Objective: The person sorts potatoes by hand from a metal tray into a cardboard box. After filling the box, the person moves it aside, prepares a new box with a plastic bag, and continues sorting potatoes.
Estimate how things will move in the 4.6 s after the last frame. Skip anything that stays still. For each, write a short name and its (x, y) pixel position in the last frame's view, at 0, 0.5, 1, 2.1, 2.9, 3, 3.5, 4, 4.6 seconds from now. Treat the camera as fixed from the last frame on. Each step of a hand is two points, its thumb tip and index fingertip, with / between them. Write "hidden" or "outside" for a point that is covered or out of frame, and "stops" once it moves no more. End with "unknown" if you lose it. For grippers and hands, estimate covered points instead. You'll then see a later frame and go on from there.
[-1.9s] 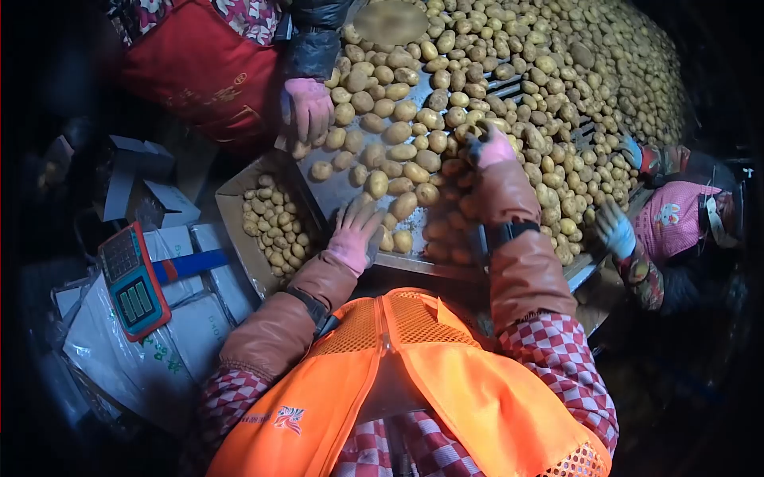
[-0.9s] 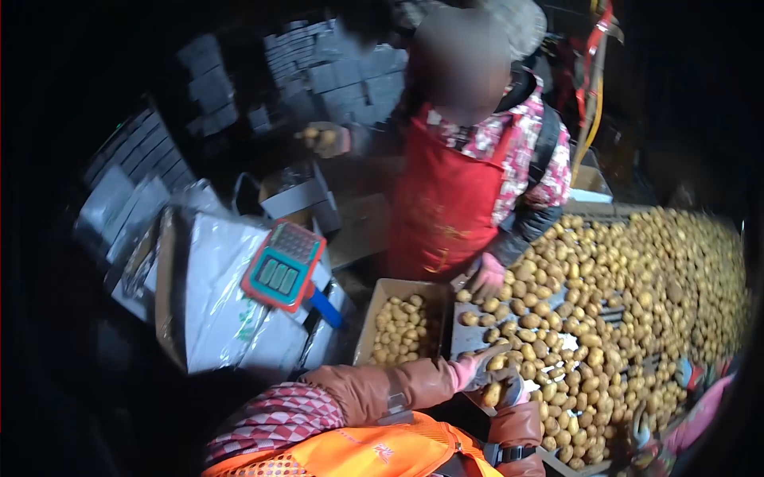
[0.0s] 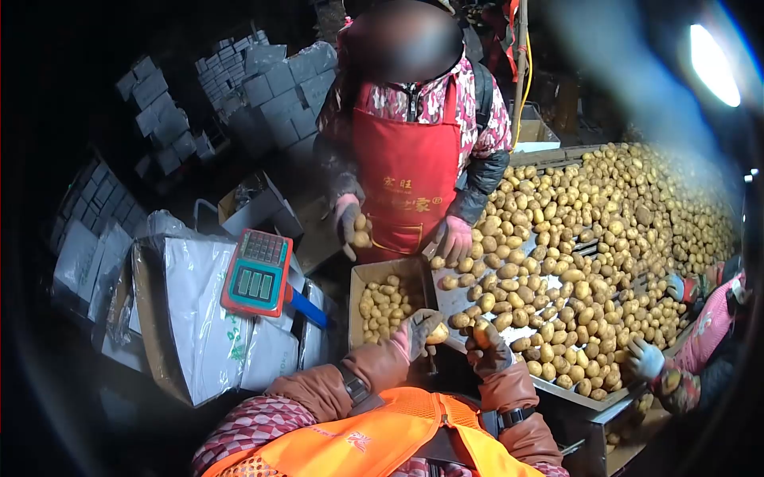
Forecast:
oval yellow potato: (482, 334) (471, 354) (450, 372) (480, 363) (471, 343) (473, 342) (499, 371) (607, 426) hidden
oval yellow potato: (437, 334) (427, 336) hidden hidden (494, 331) (499, 334) (513, 352) (624, 423) (641, 471)
left hand: (440, 317)/(444, 318) (427, 315)/(437, 323) (456, 330)/(464, 332) (437, 330)/(442, 322) (453, 329)/(459, 320) (458, 332)/(464, 321) (471, 343)/(476, 336) (419, 329)/(422, 326) (431, 344)/(429, 341)
right hand: (495, 324)/(479, 322) (484, 334)/(465, 339) (461, 344)/(442, 346) (496, 331)/(478, 329) (517, 331)/(488, 316) (518, 333)/(489, 317) (532, 352)/(509, 344) (628, 424)/(622, 415) (646, 473)/(643, 469)

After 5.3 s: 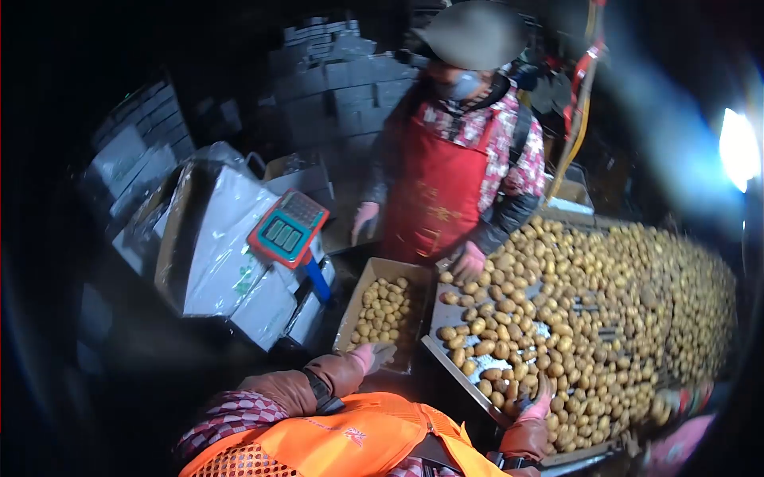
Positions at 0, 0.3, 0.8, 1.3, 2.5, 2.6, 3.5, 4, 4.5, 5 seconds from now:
left hand: (393, 352)/(393, 348) (346, 332)/(350, 329) (333, 336)/(335, 330) (358, 350)/(358, 345) (367, 354)/(369, 363) (371, 352)/(373, 358) (333, 394)/(337, 392) (323, 390)/(329, 388) (329, 388)/(328, 390) (320, 362)/(321, 365)
right hand: (522, 387)/(541, 375) (494, 385)/(518, 364) (485, 366)/(505, 344) unknown

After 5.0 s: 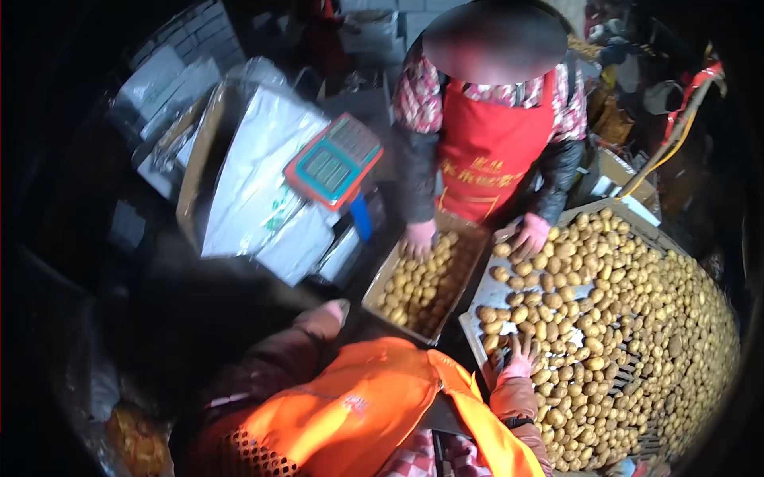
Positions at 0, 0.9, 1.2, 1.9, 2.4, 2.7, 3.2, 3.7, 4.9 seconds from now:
clear plastic liner bag: (388, 272) (388, 272) (390, 265) (399, 249) (404, 251) (425, 259) (420, 275) (422, 257) (375, 335)
white cardboard box with green lettering and plastic lining: (248, 173) (248, 173) (248, 173) (248, 173) (248, 173) (248, 173) (248, 173) (248, 173) (239, 141)
left hand: (346, 307)/(347, 310) (375, 262)/(374, 255) (387, 279)/(381, 273) (382, 257)/(378, 254) (400, 280)/(401, 285) (426, 303)/(438, 295) (422, 324)/(427, 326) (413, 306)/(424, 295) (212, 206)/(195, 196)
right hand: (496, 354)/(513, 336) (501, 351)/(512, 335) (502, 350)/(513, 335) (502, 350)/(514, 333) (502, 350)/(513, 333) (503, 351)/(514, 335) (502, 349)/(514, 336) (502, 350)/(513, 337) (508, 364)/(523, 350)

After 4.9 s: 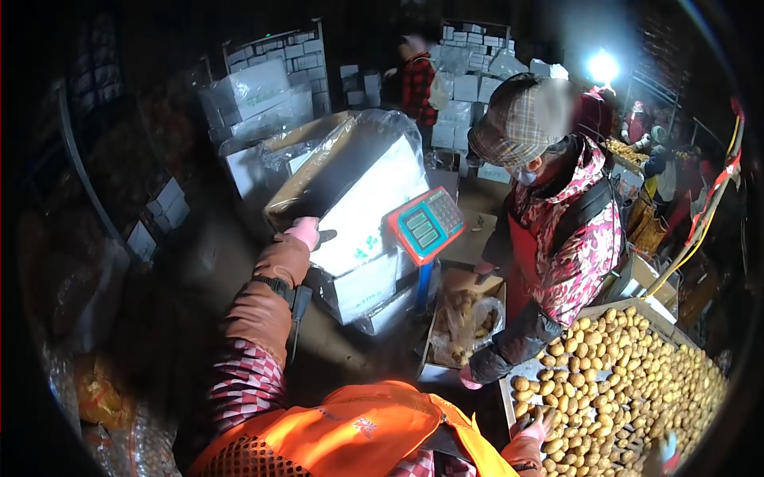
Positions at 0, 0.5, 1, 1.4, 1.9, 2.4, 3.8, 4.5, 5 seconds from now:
white cardboard box with green lettering and plastic lining: (352, 191) (335, 204) (409, 272) (553, 344) (551, 370) (535, 371) (502, 342) (512, 339) (512, 339)
left hand: (329, 234)/(312, 221) (317, 266)/(304, 255) (360, 386)/(336, 368) (474, 396)/(480, 388) (516, 366)/(539, 344) (480, 325)/(480, 321) (461, 360)/(457, 361) (527, 368)/(538, 358) (546, 403)/(560, 392)
right hand: (525, 418)/(539, 408) (527, 425)/(541, 414) (539, 398)/(554, 385) (627, 385)/(644, 379) (607, 392)/(616, 388) (587, 380)/(591, 375) (499, 402)/(508, 384) (507, 397)/(513, 383) (550, 433)/(565, 423)

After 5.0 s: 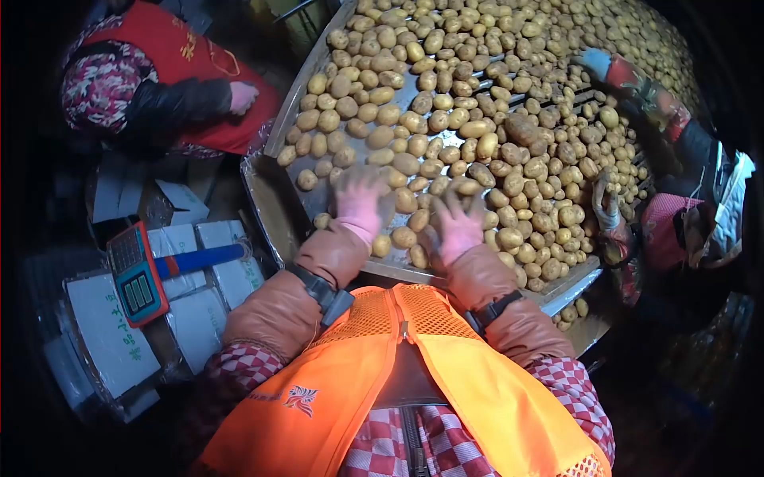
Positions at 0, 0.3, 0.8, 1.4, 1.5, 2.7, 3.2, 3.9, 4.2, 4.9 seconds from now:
large round potato: hidden hidden (521, 131) (594, 338) (614, 366) hidden hidden hidden hidden hidden
oblong brownish potato: hidden hidden hidden hidden hidden (491, 186) (507, 243) (512, 286) (522, 296) (535, 284)
left hand: (388, 200)/(384, 172) (387, 188)/(393, 165) (369, 209)/(370, 184) (381, 210)/(379, 183) (382, 208)/(379, 182) (376, 215)/(382, 194) (472, 238)/(479, 204) (503, 301)/(524, 266) (510, 299)/(537, 278) (531, 296)/(533, 273)
right hand: (435, 227)/(438, 199) (471, 178)/(469, 162) (528, 128)/(532, 116) (609, 340)/(601, 328) (616, 355)/(609, 353) (504, 185)/(486, 172) (523, 243)/(497, 226) (498, 288)/(504, 279) (533, 283)/(523, 268) (530, 271)/(528, 261)

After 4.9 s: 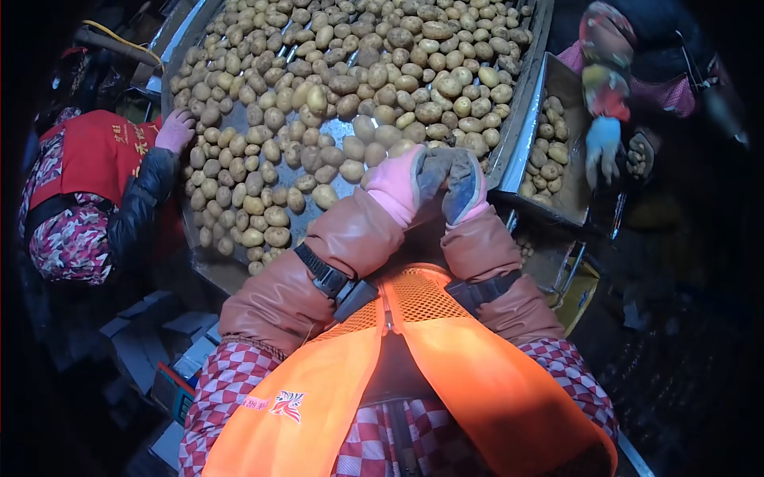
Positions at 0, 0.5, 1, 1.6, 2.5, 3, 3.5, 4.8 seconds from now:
oblong brownish potato: (443, 171) (443, 155) (434, 173) hidden hidden hidden hidden hidden
left hand: (446, 185)/(432, 161) (419, 135)/(412, 114) (434, 198)/(425, 152) (312, 93)/(300, 75) (309, 153)/(319, 141) (314, 146)/(316, 125) (327, 159)/(322, 133) (343, 173)/(351, 159)
right hand: (439, 163)/(432, 156) (463, 148)/(442, 139) (437, 169)/(434, 148) (505, 155)/(492, 143) (359, 173)/(349, 162) (530, 160)/(509, 147) (395, 169)/(381, 162) (344, 182)/(348, 156)

